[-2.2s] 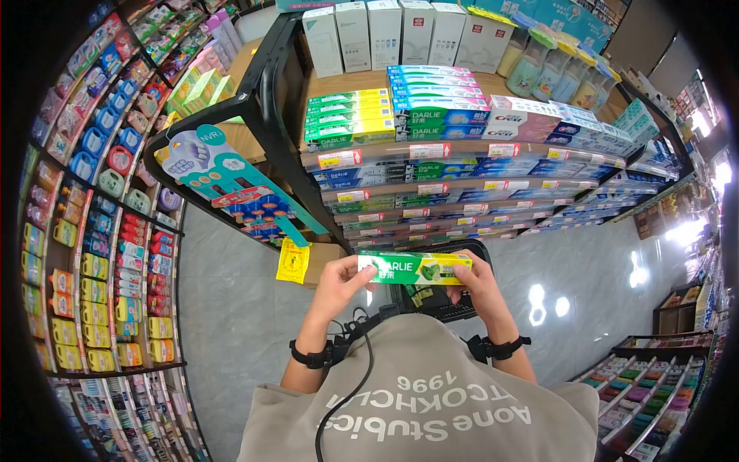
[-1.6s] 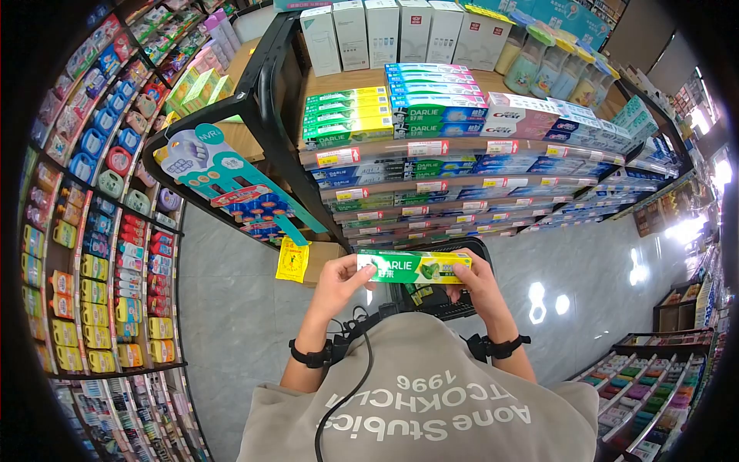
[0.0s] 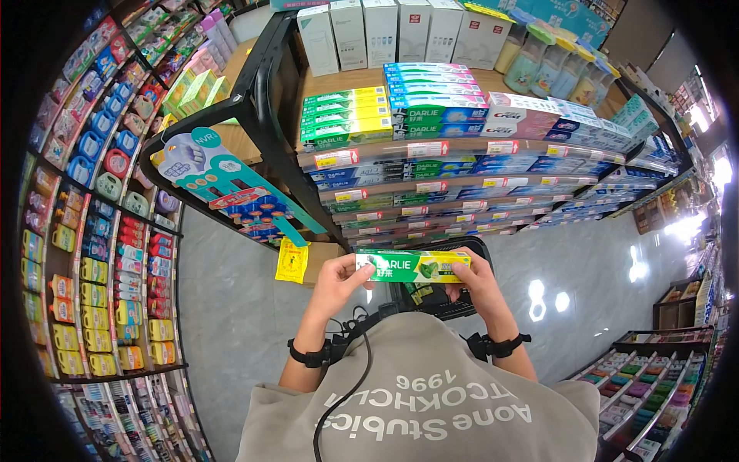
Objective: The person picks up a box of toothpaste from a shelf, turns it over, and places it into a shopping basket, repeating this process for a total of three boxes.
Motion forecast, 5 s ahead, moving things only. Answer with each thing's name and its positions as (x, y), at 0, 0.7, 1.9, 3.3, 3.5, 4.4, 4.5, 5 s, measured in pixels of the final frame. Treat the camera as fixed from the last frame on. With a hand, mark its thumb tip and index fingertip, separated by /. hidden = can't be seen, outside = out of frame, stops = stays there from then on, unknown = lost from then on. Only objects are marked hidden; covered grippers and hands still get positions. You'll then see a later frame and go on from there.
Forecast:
green and yellow Darlie toothpaste box: (413, 267) (413, 266) (429, 264) stops
right hand: (453, 263)/(447, 262) (453, 263)/(447, 260) (477, 276)/(464, 255) (477, 268)/(463, 252) stops

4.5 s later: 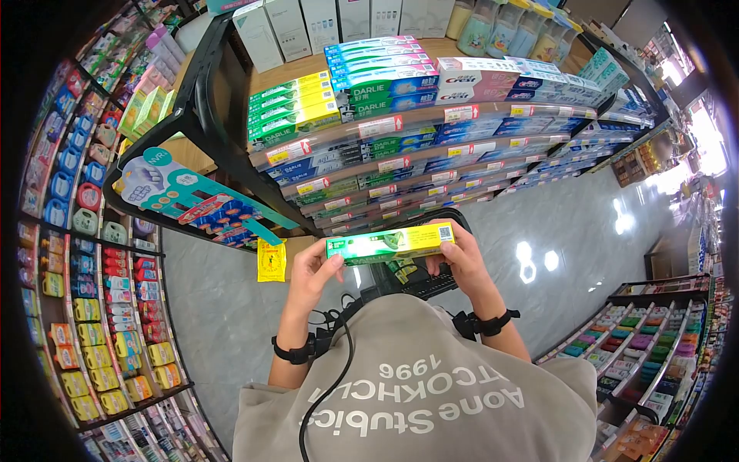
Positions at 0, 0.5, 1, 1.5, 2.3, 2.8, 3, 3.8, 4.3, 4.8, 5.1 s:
green and yellow Darlie toothpaste box: (390, 244) (389, 245) (390, 245) (391, 246) (387, 243) (386, 244) (386, 236) (280, 70) (300, 73) stops
left hand: (340, 257)/(347, 246) (339, 258)/(347, 249) (338, 258)/(347, 253) (341, 260)/(349, 251) (338, 258)/(346, 249) (336, 257)/(344, 250) (343, 257)/(331, 223) (272, 96)/(258, 74) (280, 89)/(280, 66) (283, 90)/(290, 66) (284, 91)/(291, 65)
right hand: (442, 242)/(428, 228) (440, 243)/(426, 229) (442, 242)/(427, 230) (444, 242)/(429, 234) (440, 239)/(425, 231) (437, 239)/(425, 233) (432, 242)/(424, 231) (427, 256)/(419, 236) (439, 262)/(432, 243) (435, 263)/(427, 248) (434, 263)/(427, 249)

